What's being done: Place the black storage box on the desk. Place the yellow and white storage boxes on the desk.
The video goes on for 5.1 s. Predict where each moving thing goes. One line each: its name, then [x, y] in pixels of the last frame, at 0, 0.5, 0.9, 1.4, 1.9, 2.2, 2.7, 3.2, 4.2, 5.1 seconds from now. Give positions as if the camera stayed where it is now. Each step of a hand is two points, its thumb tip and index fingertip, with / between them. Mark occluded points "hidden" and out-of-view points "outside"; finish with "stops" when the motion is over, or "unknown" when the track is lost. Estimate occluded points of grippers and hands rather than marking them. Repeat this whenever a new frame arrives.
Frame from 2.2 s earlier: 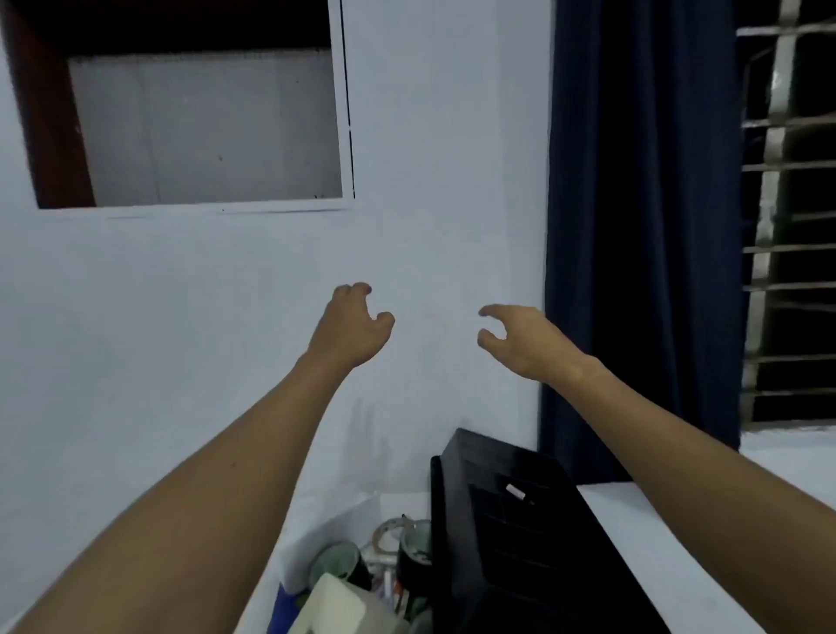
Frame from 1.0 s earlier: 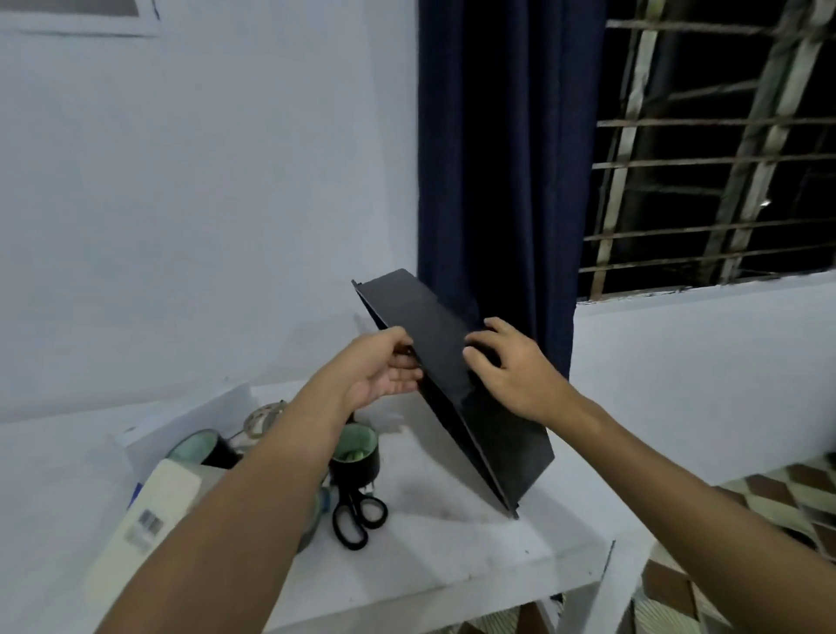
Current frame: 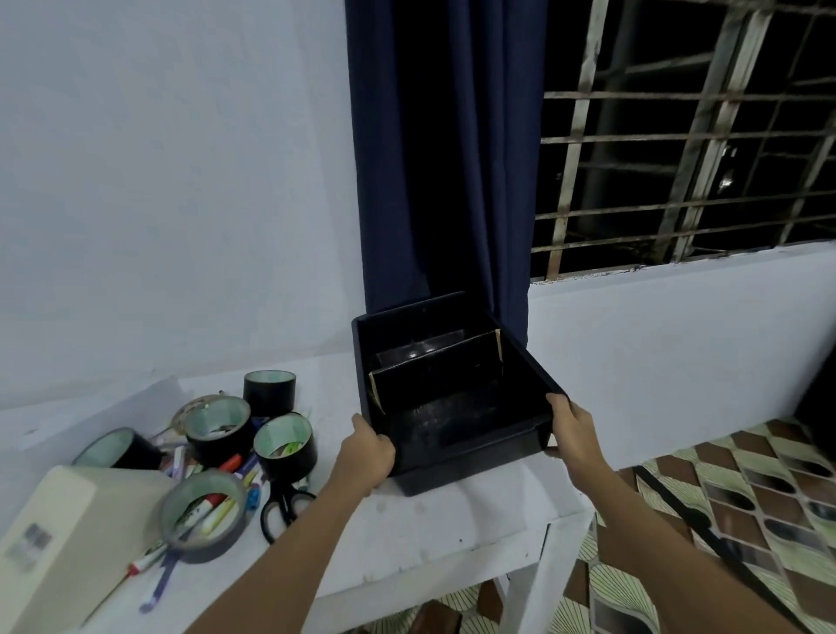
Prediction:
black storage box: [451, 392] [444, 382] [442, 381] [359, 328] stops
yellow desk organizer: [78, 543] [78, 543] [78, 543] [78, 543] [78, 543] [61, 530] [19, 457] [192, 291] [287, 320] [232, 294]
left hand: [376, 438]/[364, 427] [373, 414]/[357, 383] [374, 410]/[357, 381] [302, 362]/[298, 362] [83, 382]/[82, 383] [49, 492]/[48, 463] [14, 481]/outside [159, 304]/[188, 305] [276, 345]/[290, 337] [145, 349]/[135, 339]
right hand: [549, 396]/[533, 407] [534, 396]/[531, 381] [530, 394]/[530, 379] [402, 365]/[397, 341] [172, 388]/[163, 378] [94, 516]/[37, 472] [80, 443]/[37, 388] [239, 309]/[236, 306] [317, 327]/[314, 331] [179, 343]/[185, 335]

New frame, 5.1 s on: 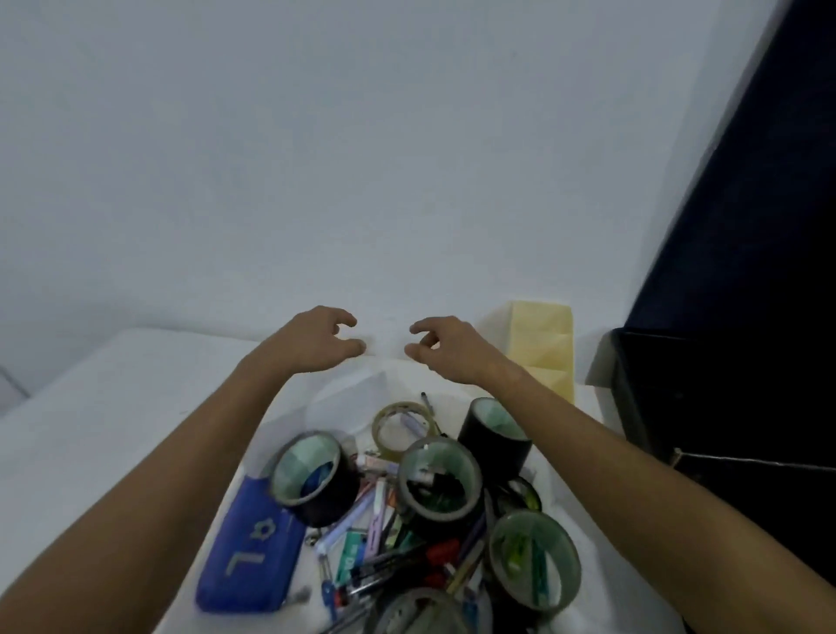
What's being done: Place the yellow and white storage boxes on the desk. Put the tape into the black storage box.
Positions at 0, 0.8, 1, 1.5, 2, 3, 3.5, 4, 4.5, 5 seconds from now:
white desk organizer: [320, 408] [358, 294] [400, 306] [434, 289] [413, 295] [445, 326] [428, 320] [429, 313] stops
black tape roll: [313, 478] [313, 478] [313, 478] [313, 478] [313, 478] [313, 478] [313, 478] [313, 478] [320, 479] [445, 356]
black tape roll: [439, 486] [439, 486] [439, 486] [439, 486] [439, 486] [439, 486] [439, 486] [439, 486] [429, 486] [528, 374]
left hand: [367, 343]/[355, 320] [347, 290]/[348, 291] [363, 288]/[384, 310] [372, 297]/[379, 303] [385, 227]/[398, 224] [438, 312]/[429, 264] [408, 297]/[407, 256] [378, 371]/[371, 350] [321, 500]/[318, 485] [450, 373]/[447, 367]
right hand: [405, 345]/[409, 328] [414, 305]/[418, 280] [428, 285]/[416, 284] [449, 308]/[441, 313] [456, 331]/[480, 367] [474, 332]/[462, 322] [454, 331]/[453, 311] [429, 388]/[437, 373] [416, 526]/[441, 517] [552, 379]/[540, 373]

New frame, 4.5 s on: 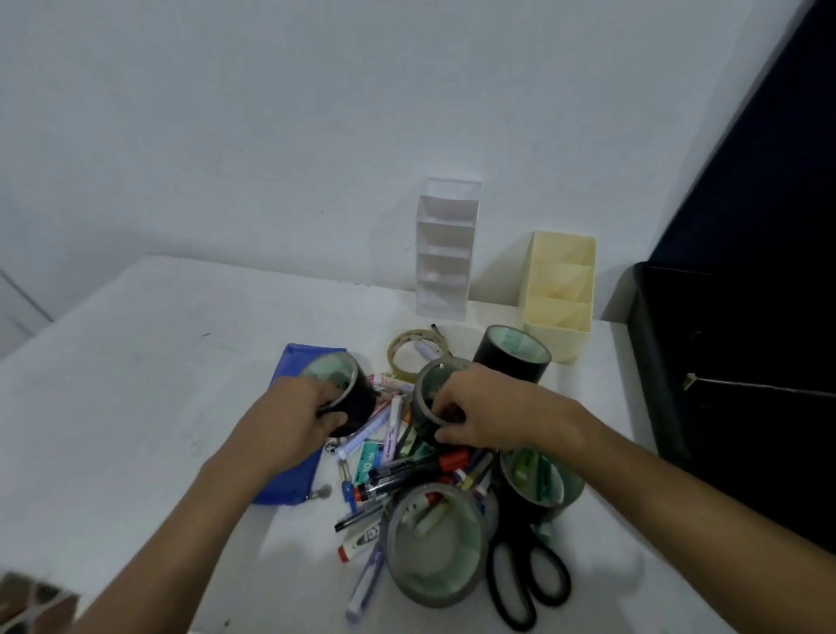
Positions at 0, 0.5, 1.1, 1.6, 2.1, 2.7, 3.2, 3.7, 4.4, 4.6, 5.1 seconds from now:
black tape roll: [340, 391] [463, 272] [763, 294] [743, 318] [733, 323] [724, 321] stops
black tape roll: [444, 399] [544, 293] [824, 320] [795, 335] [789, 336] [796, 337] stops
black tape roll: [511, 357] [511, 357] [511, 357] [511, 357] [511, 357] [511, 357] [511, 357] [516, 363] [506, 363] [524, 314] [715, 226]
black tape roll: [435, 543] [435, 543] [435, 543] [435, 543] [435, 543] [435, 543] [435, 543] [435, 543] [448, 536] [471, 464] [821, 315]
left hand: [341, 410]/[337, 398] [470, 288]/[466, 284] [751, 308]/[751, 298] [727, 325]/[732, 321] [712, 334]/[723, 320] [680, 287]/[692, 279] [506, 364]/[516, 332] [509, 374]/[518, 347] [488, 374]/[497, 362] [508, 327]/[517, 309] [709, 241]/[713, 225]
right hand: [432, 433]/[455, 427] [573, 296]/[562, 292] outside/[831, 323] [818, 355]/[823, 342] [827, 354]/[812, 341] [744, 322]/[746, 307] [550, 431]/[553, 414] [538, 433]/[539, 420] [456, 480]/[462, 484] [493, 421]/[501, 434] outside

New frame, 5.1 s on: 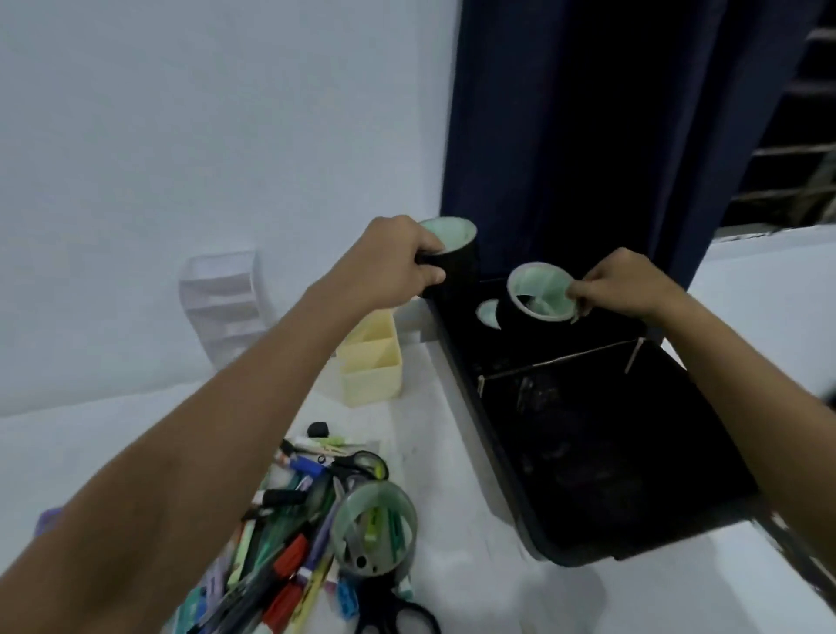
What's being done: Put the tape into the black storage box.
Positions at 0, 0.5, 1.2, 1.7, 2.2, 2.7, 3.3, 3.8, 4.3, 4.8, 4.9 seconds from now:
black tape roll: [447, 255] [505, 346] [494, 352] stops
black tape roll: [538, 303] [561, 338] [550, 345] stops
black tape roll: [374, 533] [374, 533] [374, 533] [374, 533] [385, 521] [439, 399] [549, 420] [534, 431] [571, 306] [524, 310] [524, 310]
thin yellowish tape roll: [234, 454] [234, 454] [234, 454] [234, 454] [251, 443] [316, 367] [507, 313] [524, 321] [541, 397] [533, 443] [532, 446]
left hand: [442, 271]/[443, 256] [498, 362]/[504, 342] [488, 347]/[492, 336] [311, 397]/[310, 380] [255, 463]/[236, 479] [320, 381]/[308, 399] [492, 327]/[496, 331] [499, 330]/[505, 337] [525, 405]/[523, 412] [524, 449]/[521, 443] [521, 461]/[517, 441]
right hand: [570, 291]/[574, 311] [585, 329]/[594, 340] [550, 321]/[557, 310] [348, 436]/[348, 408] [377, 482]/[364, 477] [462, 373]/[448, 364] [580, 406]/[565, 408] [568, 422]/[554, 423] [605, 302]/[598, 303] [548, 303]/[551, 311] [545, 300]/[549, 310]

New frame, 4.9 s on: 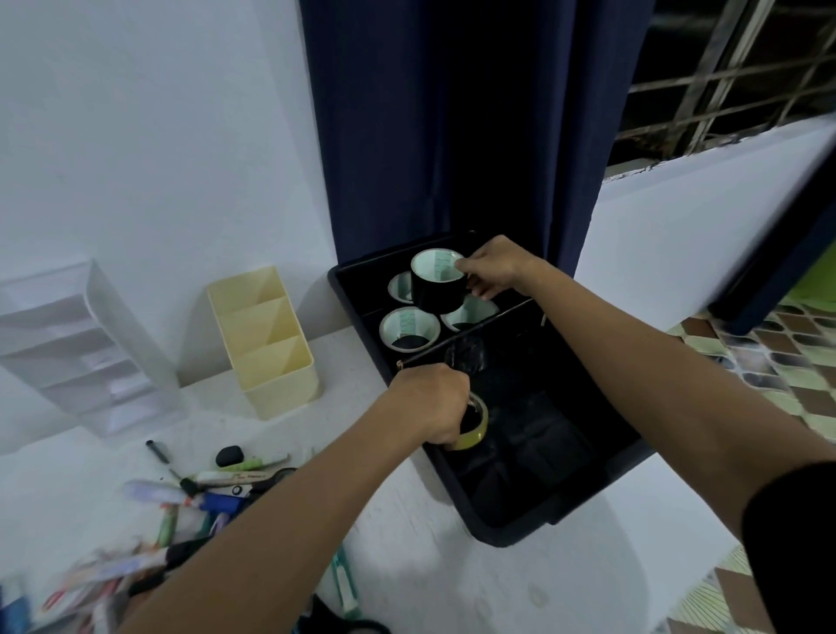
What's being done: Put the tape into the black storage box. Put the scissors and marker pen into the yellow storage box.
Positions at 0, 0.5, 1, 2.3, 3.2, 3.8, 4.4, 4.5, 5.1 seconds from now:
large black scissors: [333, 620] [333, 620] [333, 620] outside [280, 234] [255, 261] [233, 277] stops
small black scissors: [265, 484] [265, 484] [265, 484] [286, 494] [104, 179] [223, 270] [226, 296] stops
left hand: [455, 440]/[448, 420] [446, 439]/[447, 409] [398, 379]/[387, 361] [281, 536]/[297, 446] [85, 179]/[68, 164] [210, 268]/[209, 283] [191, 308]/[202, 306] [184, 323]/[195, 315] [66, 539]/[29, 596]
right hand: [457, 266]/[464, 276] [455, 269]/[458, 275] [391, 255]/[388, 242] outside [301, 218]/[303, 215] [258, 251]/[262, 243] [213, 258]/[233, 233] [223, 265]/[228, 240] [130, 486]/[137, 466]

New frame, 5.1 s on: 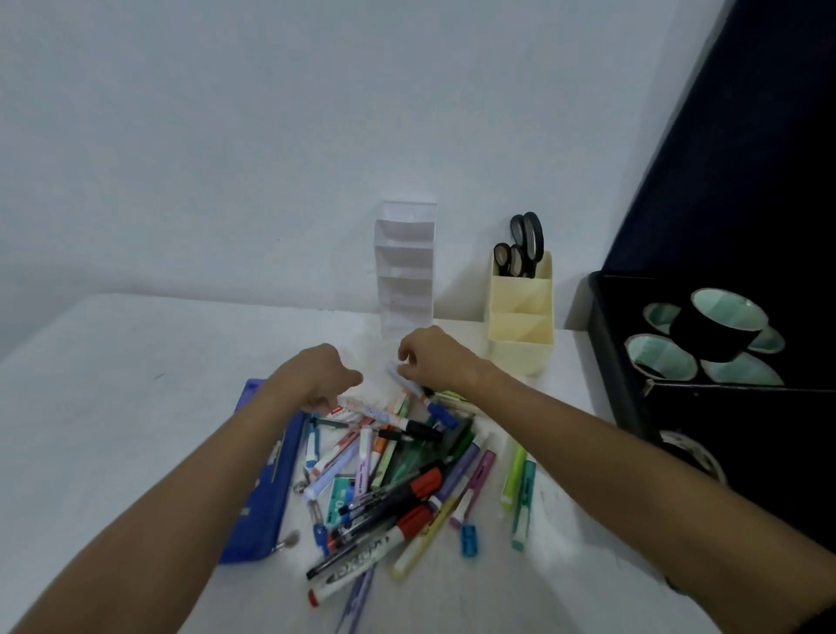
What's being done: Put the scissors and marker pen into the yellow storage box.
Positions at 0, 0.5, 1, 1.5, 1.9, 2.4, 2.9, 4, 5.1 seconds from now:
white marker with black cap: [396, 421] [389, 415] [453, 263] [512, 266] [507, 288] [502, 297] [496, 308] hidden hidden
white marker with blue cap: [423, 397] [417, 397] [495, 284] [548, 263] [528, 290] [505, 304] [505, 304] hidden hidden
white marker with red cap: [370, 556] [370, 556] [370, 556] [370, 556] [370, 556] [370, 556] [370, 556] [423, 367] [511, 290]
black marker with red cap: [392, 502] [392, 502] [392, 502] [392, 502] [392, 502] [392, 502] [393, 501] [475, 318] [531, 297]
left hand: [358, 376]/[332, 398] [359, 384]/[352, 394] [451, 219]/[435, 233] [511, 241]/[506, 247] [504, 276]/[500, 276] [484, 308]/[484, 280] [349, 503]/[340, 501] [397, 350]/[397, 352] [518, 287]/[519, 281]
right hand: [399, 365]/[403, 355] [385, 374]/[409, 381] [491, 246]/[494, 249] [553, 252]/[546, 258] [527, 284]/[516, 281] [507, 296]/[512, 269] [427, 475]/[416, 468] [474, 326]/[469, 302] [532, 303]/[533, 307]

